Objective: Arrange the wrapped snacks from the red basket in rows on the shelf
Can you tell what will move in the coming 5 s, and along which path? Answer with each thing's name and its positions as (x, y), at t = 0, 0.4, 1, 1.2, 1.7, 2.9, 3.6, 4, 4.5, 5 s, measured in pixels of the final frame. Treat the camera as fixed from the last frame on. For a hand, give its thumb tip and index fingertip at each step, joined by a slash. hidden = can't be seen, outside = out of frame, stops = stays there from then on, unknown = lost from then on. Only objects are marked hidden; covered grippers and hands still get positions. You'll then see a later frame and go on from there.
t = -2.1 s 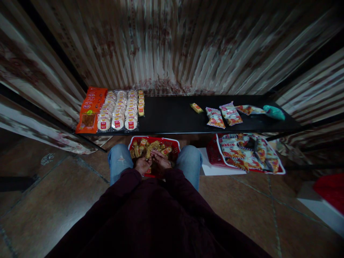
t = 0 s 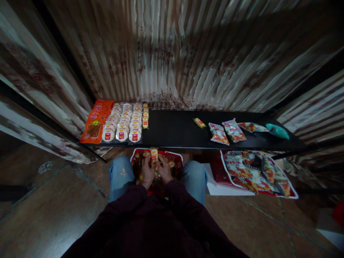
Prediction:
small gold-wrapped snack with red label: (154, 154) (153, 147) (150, 136) (149, 134) (148, 130) (145, 127) stops
left hand: (151, 163)/(152, 157) (150, 155)/(151, 150) (147, 145)/(148, 138) (148, 143)/(148, 136) (147, 139)/(148, 133) (149, 135)/(149, 130) (150, 135)/(150, 130) (151, 141)/(152, 135) (152, 170)/(156, 165) (160, 186)/(160, 177)
right hand: (157, 160)/(155, 156) (155, 152)/(154, 148) (153, 140)/(151, 136) (152, 137)/(151, 133) (151, 134)/(150, 130) (149, 131)/(148, 129) (150, 132)/(149, 127) (153, 135)/(152, 131) (163, 162)/(160, 159) (169, 171)/(173, 165)

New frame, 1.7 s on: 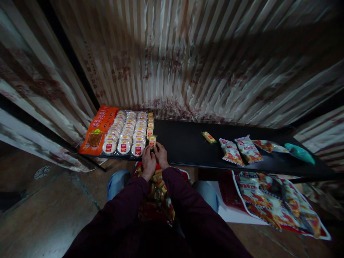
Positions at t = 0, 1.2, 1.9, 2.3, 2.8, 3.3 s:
left hand: (151, 153)/(153, 146) (153, 150)/(153, 143) (154, 150)/(154, 143) (156, 157)/(157, 150) (155, 190)/(159, 183) (163, 210)/(162, 197)
right hand: (155, 147)/(154, 143) (153, 144)/(152, 141) (154, 145)/(153, 139) (157, 149)/(156, 144) (167, 181)/(164, 176) (174, 191)/(178, 183)

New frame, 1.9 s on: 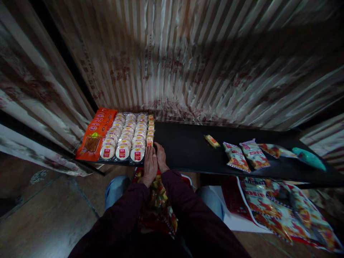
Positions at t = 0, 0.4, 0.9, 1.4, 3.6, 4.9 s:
left hand: (155, 156)/(154, 148) (157, 164)/(158, 155) (155, 199)/(160, 191) (164, 220)/(163, 205) (161, 219)/(165, 207) (152, 178)/(147, 175)
right hand: (155, 150)/(153, 143) (158, 154)/(157, 149) (168, 189)/(165, 182) (175, 198)/(179, 190) (169, 193)/(169, 190) unknown

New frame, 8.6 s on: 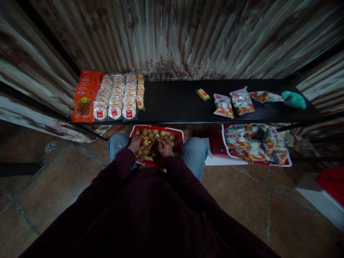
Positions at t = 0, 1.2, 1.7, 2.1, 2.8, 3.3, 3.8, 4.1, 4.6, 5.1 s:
small gold-wrapped snack with red label: hidden (156, 138) (155, 135) (153, 136) (153, 136) (151, 131) (149, 124) (147, 121) (143, 112) (142, 107)
left hand: (144, 136)/(143, 138) (153, 136)/(151, 136) (156, 139)/(154, 135) (155, 138)/(154, 136) (151, 135)/(150, 135) (149, 131)/(148, 130) (145, 128)/(146, 123) (141, 124)/(144, 118) (141, 116)/(141, 112) (142, 112)/(143, 107)
right hand: (160, 144)/(158, 141) (158, 142)/(157, 140) (157, 142)/(158, 137) (157, 144)/(154, 139) (157, 141)/(153, 138) (154, 135)/(152, 132) (148, 131)/(148, 127) (146, 126)/(145, 123) (144, 117)/(144, 113) (144, 112)/(144, 108)

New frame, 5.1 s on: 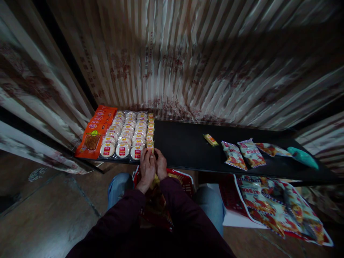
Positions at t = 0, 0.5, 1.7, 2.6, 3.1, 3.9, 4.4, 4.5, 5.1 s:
small gold-wrapped snack with red label: hidden hidden hidden (155, 182) (161, 182) (163, 186) (162, 186) (162, 187) (158, 191)
left hand: (151, 156)/(152, 150) (152, 156)/(154, 150) (153, 173)/(157, 168) (154, 190)/(153, 183) (157, 194)/(159, 184) (162, 191)/(162, 186) (157, 196)/(160, 188) (156, 196)/(159, 189) (156, 189)/(155, 184)
right hand: (152, 154)/(152, 149) (153, 153)/(153, 147) (160, 162)/(157, 157) (156, 187)/(154, 180) unknown

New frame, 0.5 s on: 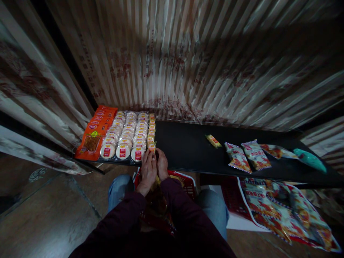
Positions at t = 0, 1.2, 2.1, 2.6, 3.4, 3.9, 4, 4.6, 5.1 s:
small gold-wrapped snack with red label: hidden hidden (156, 184) (162, 185) (164, 189) (164, 189) (163, 189) (159, 194) (158, 190)
left hand: (153, 158)/(155, 152) (155, 176)/(158, 170) (155, 193)/(154, 185) (159, 197)/(160, 187) (163, 193)/(163, 188) (159, 199)/(161, 191) (158, 199)/(160, 191) (157, 192)/(156, 187) (160, 194)/(157, 185)
right hand: (155, 155)/(154, 149) (161, 164)/(159, 159) (157, 189)/(155, 182) unknown

